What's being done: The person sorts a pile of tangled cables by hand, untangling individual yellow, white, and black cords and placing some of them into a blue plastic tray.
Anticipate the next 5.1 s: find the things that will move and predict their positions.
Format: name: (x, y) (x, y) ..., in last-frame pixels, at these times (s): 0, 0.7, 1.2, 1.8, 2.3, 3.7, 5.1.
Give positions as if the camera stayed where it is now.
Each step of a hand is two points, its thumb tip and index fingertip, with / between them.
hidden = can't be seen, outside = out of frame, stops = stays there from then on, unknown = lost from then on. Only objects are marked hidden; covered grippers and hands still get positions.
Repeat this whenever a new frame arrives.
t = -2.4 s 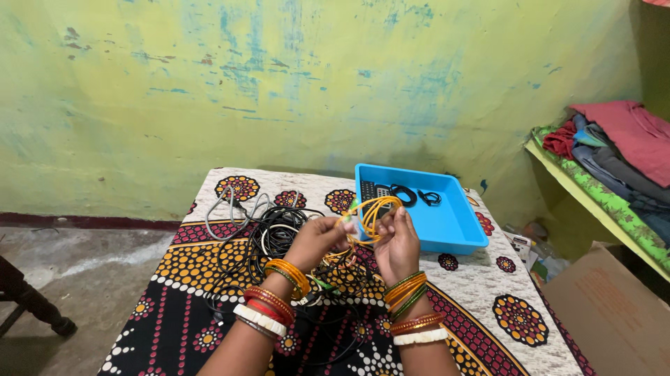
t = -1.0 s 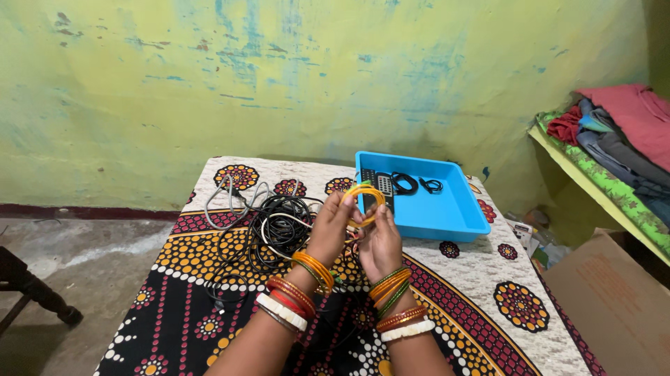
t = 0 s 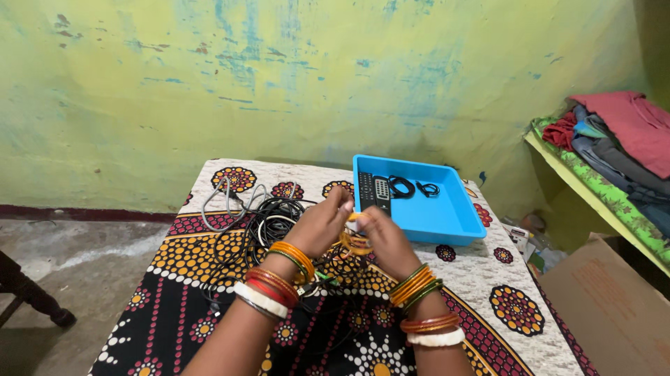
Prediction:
yellow cable with green connectors: (356, 236) (387, 222) (367, 233) (348, 255) (359, 240) (343, 246) (357, 255)
left hand: (348, 206)/(343, 200) (318, 182)/(318, 181) (335, 225)/(332, 231) (334, 218)/(328, 225) (342, 223)/(336, 231) (339, 210)/(337, 217) (336, 236)/(322, 237)
right hand: (360, 222)/(357, 227) (419, 212)/(407, 219) (394, 220)/(383, 229) (360, 238)/(344, 233) (378, 226)/(362, 228) (359, 229)/(346, 233) (376, 243)/(367, 251)

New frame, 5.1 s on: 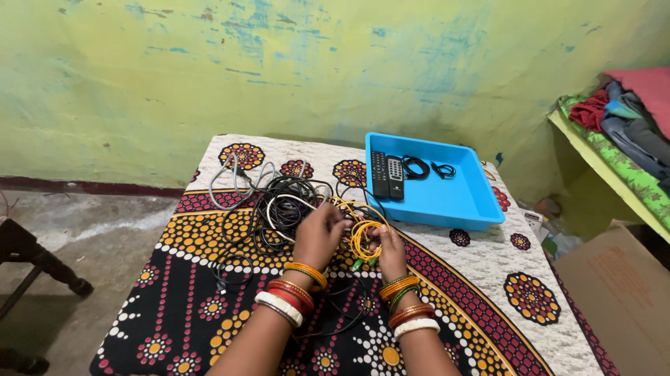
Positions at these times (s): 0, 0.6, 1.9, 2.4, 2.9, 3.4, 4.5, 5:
yellow cable with green connectors: (364, 239) (363, 240) (393, 197) (363, 208) (363, 205) (357, 208) (385, 195) (363, 187)
left hand: (343, 220)/(329, 221) (360, 215)/(355, 213) (320, 231)/(321, 234) (353, 185)/(352, 167) (341, 191)/(354, 209) (354, 184)/(356, 196) (365, 210)/(373, 217) (351, 187)/(356, 194)
right hand: (385, 227)/(375, 235) (382, 228)/(371, 236) (414, 186)/(403, 197) (375, 190)/(368, 196) (391, 191)/(376, 200) (370, 204)/(369, 181) (408, 195)/(394, 201) (385, 199)/(369, 202)

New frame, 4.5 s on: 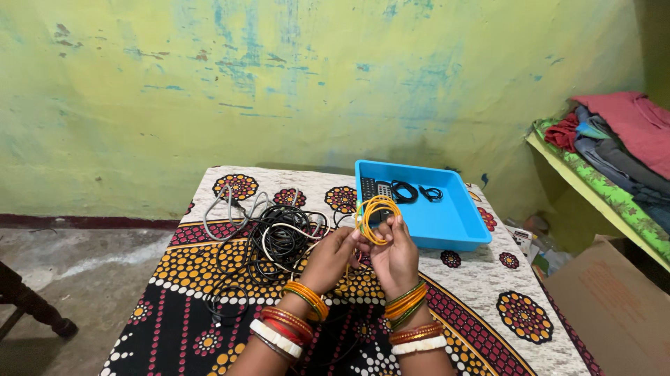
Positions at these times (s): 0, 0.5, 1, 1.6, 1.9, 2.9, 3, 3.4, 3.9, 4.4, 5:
yellow cable with green connectors: (378, 219) (357, 212) (311, 199) (319, 247) (317, 248) (314, 243) (315, 244) (327, 256) (308, 249) stops
left hand: (360, 234)/(368, 241) (345, 212)/(350, 219) (294, 202)/(305, 208) (303, 240)/(306, 252) (303, 241)/(308, 251) (299, 242)/(306, 250) (303, 244)/(308, 253) (313, 249)/(315, 260) (287, 245)/(295, 255) (282, 246)/(292, 252) (288, 245)/(296, 254)
right hand: (400, 219)/(388, 225) (378, 223)/(363, 226) (354, 243)/(344, 248) (387, 233)/(381, 212) (362, 240)/(360, 237) (316, 251)/(331, 233) (321, 247)/(330, 232) (324, 251)/(323, 240) (373, 226)/(371, 218) (372, 234)/(372, 229) (305, 281)/(316, 282)

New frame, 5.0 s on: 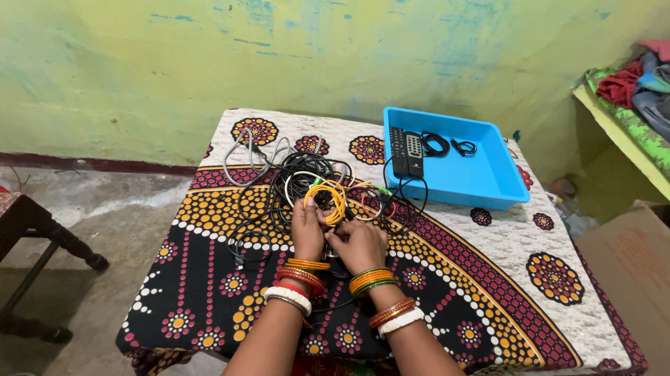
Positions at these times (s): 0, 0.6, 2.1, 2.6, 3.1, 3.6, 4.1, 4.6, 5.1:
yellow cable with green connectors: (326, 203) (338, 185) (345, 202) (368, 217) (373, 200) (368, 199) (354, 195) (367, 197) (379, 198)
left hand: (308, 200)/(316, 209) (313, 176)/(321, 191) (323, 167)/(327, 185) (367, 189)/(358, 168) (364, 177)/(362, 196) (351, 172)/(349, 190) (335, 168)/(339, 186) (352, 168)/(353, 186) (377, 171)/(381, 182)
right hand: (326, 237)/(337, 238) (364, 204)/(353, 199) (413, 182)/(400, 176) (375, 198)/(367, 193) (391, 193)/(394, 190) (400, 185)/(390, 190) (392, 197)/(388, 229) (372, 199)/(371, 221) (379, 192)/(373, 191)

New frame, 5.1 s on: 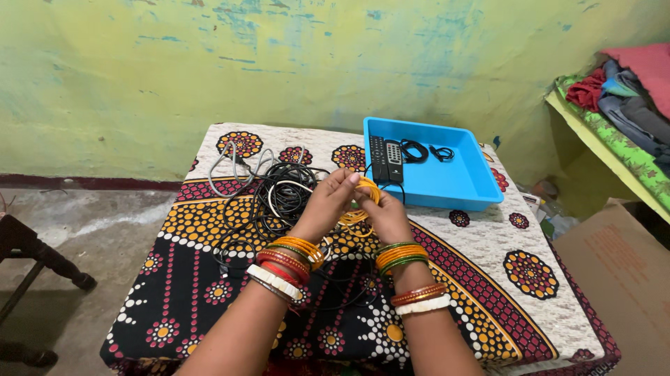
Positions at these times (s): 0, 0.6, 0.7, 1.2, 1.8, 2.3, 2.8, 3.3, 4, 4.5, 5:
yellow cable with green connectors: (359, 203) (351, 228) (355, 232) (344, 208) (337, 197) (338, 195) (333, 197) (356, 212) (426, 177) (412, 176) (407, 178)
left hand: (355, 177)/(359, 187) (352, 201)/(348, 215) (361, 212)/(355, 225) (334, 174)/(343, 197) (344, 190)/(344, 184) (342, 185)/(336, 181) (327, 193)/(326, 184) (356, 202)/(351, 193) (343, 177)/(334, 171) (342, 194)/(339, 187) (346, 189)/(347, 185)
right hand: (359, 197)/(355, 197) (398, 187)/(399, 176) (393, 183)/(402, 170) (354, 218)/(342, 207) (339, 217)/(340, 209) (343, 212)/(344, 198) (340, 219)/(336, 207) (362, 209)/(365, 207) (436, 181)/(436, 176) (421, 166)/(429, 166) (407, 184)/(414, 166)

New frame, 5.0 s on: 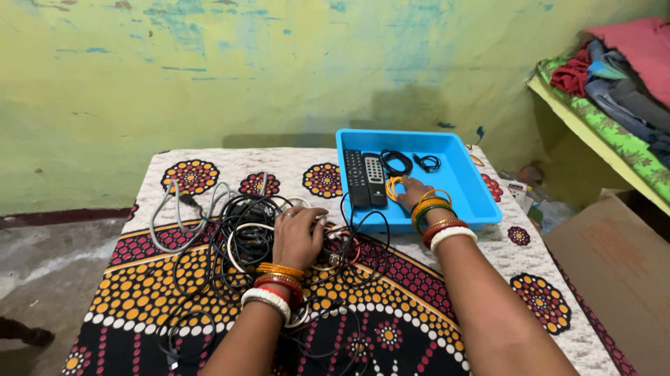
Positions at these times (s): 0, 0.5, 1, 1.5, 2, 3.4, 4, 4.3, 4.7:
yellow cable with green connectors: (395, 189) (412, 195) stops
white cable: (236, 233) (309, 235) (293, 245) (285, 271) (288, 280) (301, 260) (301, 259) (296, 257) (308, 249)
tangle of black cables: (249, 236) (249, 236) (260, 206) (256, 224) (247, 235) (247, 221) (246, 221) (242, 226) (242, 231)
left hand: (323, 221)/(324, 215) (305, 212)/(314, 205) (273, 214)/(282, 206) (267, 250)/(274, 243) (263, 270)/(273, 254) (280, 258)/(263, 225) (278, 262)/(255, 225) (275, 267)/(260, 229) (277, 267)/(262, 239)
right hand: (395, 196)/(403, 174) (342, 227)/(338, 216) (319, 279)/(319, 264) (305, 298)/(309, 285) (298, 310)/(300, 297) (309, 253)/(317, 250) (306, 265)/(314, 261) (298, 271)/(305, 267) (329, 205)/(330, 201)

